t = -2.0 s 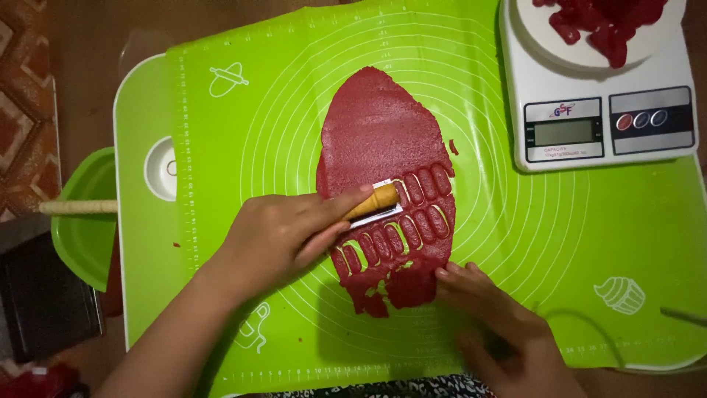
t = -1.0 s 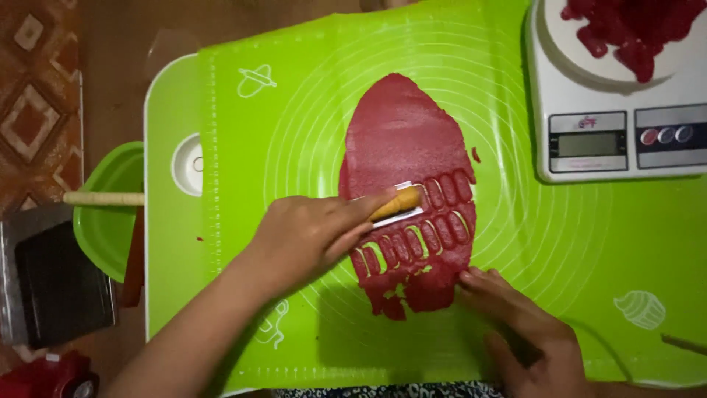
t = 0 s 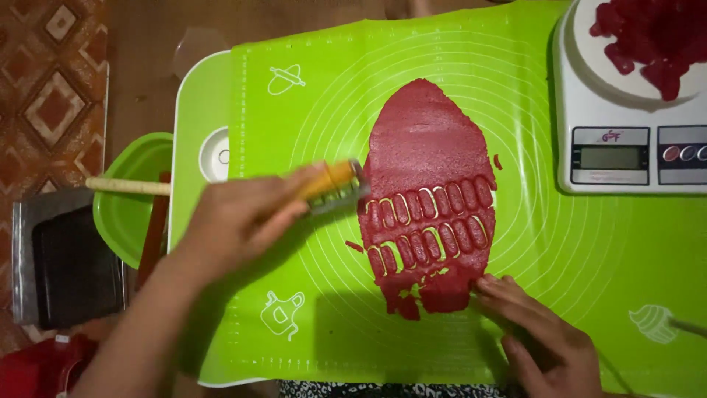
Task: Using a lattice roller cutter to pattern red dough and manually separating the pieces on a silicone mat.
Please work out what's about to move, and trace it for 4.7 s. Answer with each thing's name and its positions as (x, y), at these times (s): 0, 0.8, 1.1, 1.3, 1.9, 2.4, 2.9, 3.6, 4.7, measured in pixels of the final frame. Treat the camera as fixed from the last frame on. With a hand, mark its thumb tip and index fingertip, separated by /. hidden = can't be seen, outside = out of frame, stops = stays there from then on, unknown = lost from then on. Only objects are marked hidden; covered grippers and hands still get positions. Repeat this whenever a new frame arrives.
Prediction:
metal dough cutter with wooden handle: (329, 188) (354, 223) (351, 224) (352, 223) (289, 144) (459, 156) (466, 154) (469, 162) (401, 154)
left hand: (297, 202)/(318, 168) (331, 242)/(353, 213) (326, 241)/(351, 211) (327, 240)/(352, 211) (262, 159)/(265, 112) (435, 169)/(458, 144) (442, 169)/(469, 136) (451, 177)/(477, 142) (377, 173)/(402, 132)

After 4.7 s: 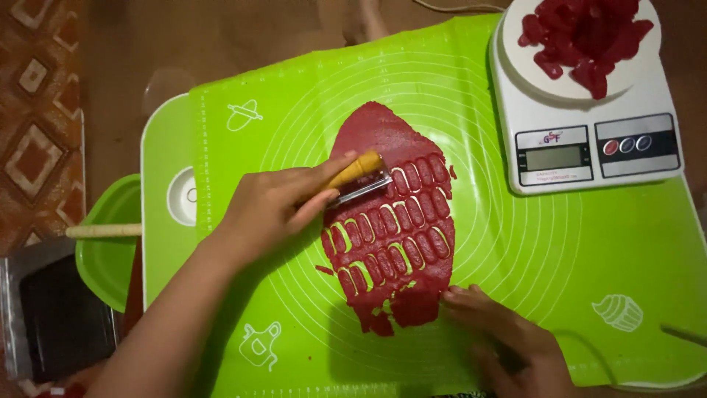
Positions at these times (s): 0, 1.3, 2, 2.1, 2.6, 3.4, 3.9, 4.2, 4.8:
metal dough cutter with wooden handle: (353, 179) (367, 189) (302, 157) (285, 163) (346, 193) (265, 155) (356, 188) (244, 140) (326, 187)
left hand: (333, 199)/(351, 158) (350, 205)/(370, 173) (278, 172)/(282, 130) (267, 182)/(269, 137) (326, 208)/(346, 176) (246, 174)/(237, 129) (335, 203)/(354, 168) (226, 155)/(212, 116) (307, 203)/(325, 165)
right hand: (471, 344)/(448, 307) (477, 340)/(455, 304) (475, 339)/(450, 311) (477, 339)/(452, 312) (478, 344)/(458, 314) (470, 341)/(452, 311) (467, 338)/(446, 312) (452, 317)/(431, 274) (443, 176)/(444, 153)

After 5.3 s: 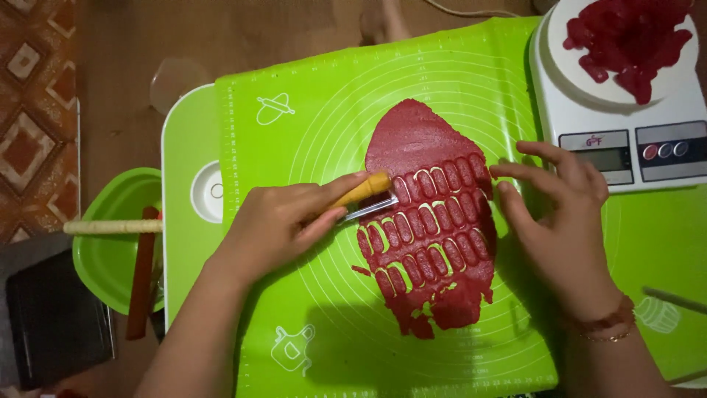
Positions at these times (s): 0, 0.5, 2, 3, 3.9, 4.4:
metal dough cutter with wooden handle: (361, 196) (352, 200) (369, 197) (370, 199) (177, 120) (338, 189)
left hand: (341, 215)/(361, 179) (327, 214)/(350, 184) (346, 215)/(368, 182) (350, 213)/(370, 185) (155, 134)/(135, 89) (318, 208)/(335, 171)
right hand: (500, 190)/(492, 172) (491, 196)/(486, 176) (487, 202)/(479, 180) (521, 182)/(515, 174) (518, 184)/(509, 171) (512, 190)/(503, 178)

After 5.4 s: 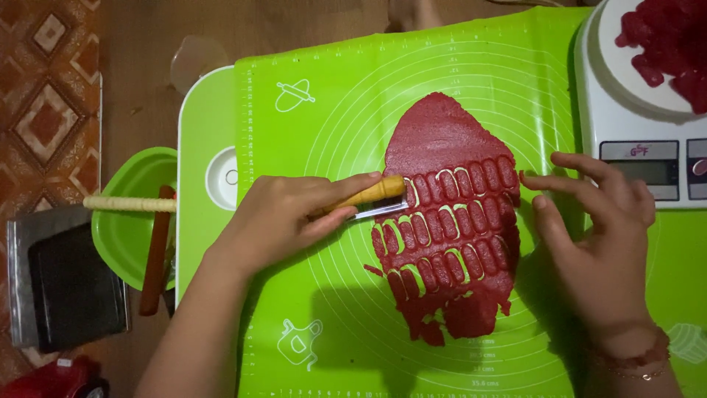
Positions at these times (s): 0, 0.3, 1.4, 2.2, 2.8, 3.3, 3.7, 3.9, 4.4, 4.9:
metal dough cutter with wooden handle: (372, 198) (372, 198) (256, 119) (269, 110) (282, 113) (285, 114) (285, 113) (288, 113) stops
small red dough scraps: hidden hidden hidden (445, 180) (442, 182) (440, 183) (451, 149) (380, 164) (371, 196) (362, 225)
left hand: (349, 211)/(375, 178) (348, 211)/(376, 179) (220, 135)/(229, 88) (237, 113)/(253, 80) (251, 120)/(258, 83) (254, 122)/(262, 83) (256, 123)/(263, 83) (261, 127)/(268, 84) (268, 127)/(274, 83) (271, 126)/(275, 82)
right hand: (535, 201)/(528, 186) (534, 201)/(527, 187) (537, 194)/(528, 178) (560, 199)/(554, 174) (451, 190)/(430, 174) (441, 190)/(446, 182) (455, 163)/(460, 146) (386, 185)/(374, 151) (379, 203)/(365, 195) (362, 243)/(355, 218)

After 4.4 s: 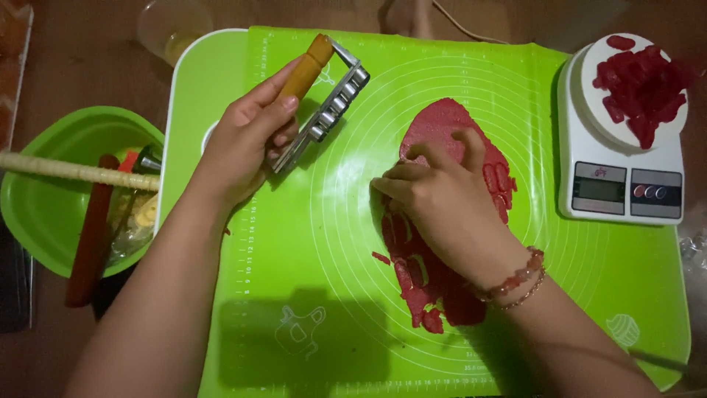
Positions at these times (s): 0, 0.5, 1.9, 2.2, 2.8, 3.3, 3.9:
metal dough cutter with wooden handle: (318, 97) (317, 96) (166, 73) (163, 60) (204, 73) (217, 95) (230, 108)
small red dough scraps: (392, 188) (378, 216) (280, 247) (215, 221) hidden hidden hidden
left hand: (294, 103)/(298, 61) (297, 103)/(300, 59) (111, 41)/(150, 59) (113, 45)/(150, 38) (167, 42)/(174, 67) (187, 60)/(183, 92) (199, 67)/(193, 101)
right hand: (391, 198)/(375, 188) (376, 234)/(370, 209) (271, 270)/(273, 258) (237, 220)/(230, 227) (353, 368)/(337, 338) (362, 359)/(360, 356) (441, 336)/(407, 302)

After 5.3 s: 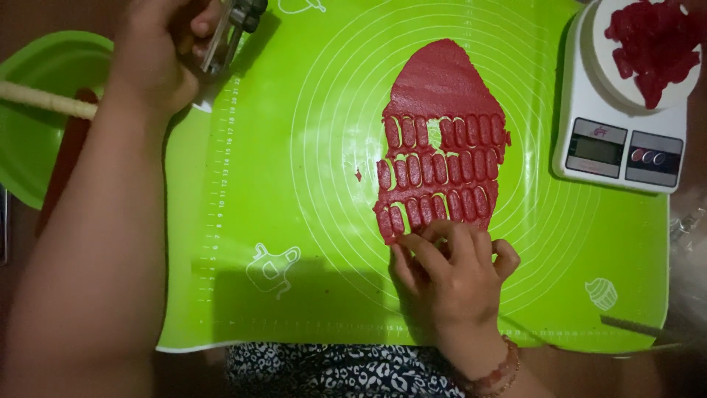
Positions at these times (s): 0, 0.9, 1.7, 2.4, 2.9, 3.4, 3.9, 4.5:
metal dough cutter with wooden handle: (226, 28) (234, 13) outside outside outside outside outside outside
small red dough scraps: hidden hidden (428, 253) (443, 259) (448, 262) (444, 259) (471, 251) (481, 268)
left hand: outside/(187, 17) outside/(189, 10) outside outside outside outside outside outside
right hand: (393, 241)/(402, 237) (376, 273)/(395, 223) (388, 268)/(388, 247) (402, 273)/(416, 240) (426, 262)/(450, 246) (410, 262)/(441, 239) (458, 240)/(482, 243) (456, 269)/(479, 249)

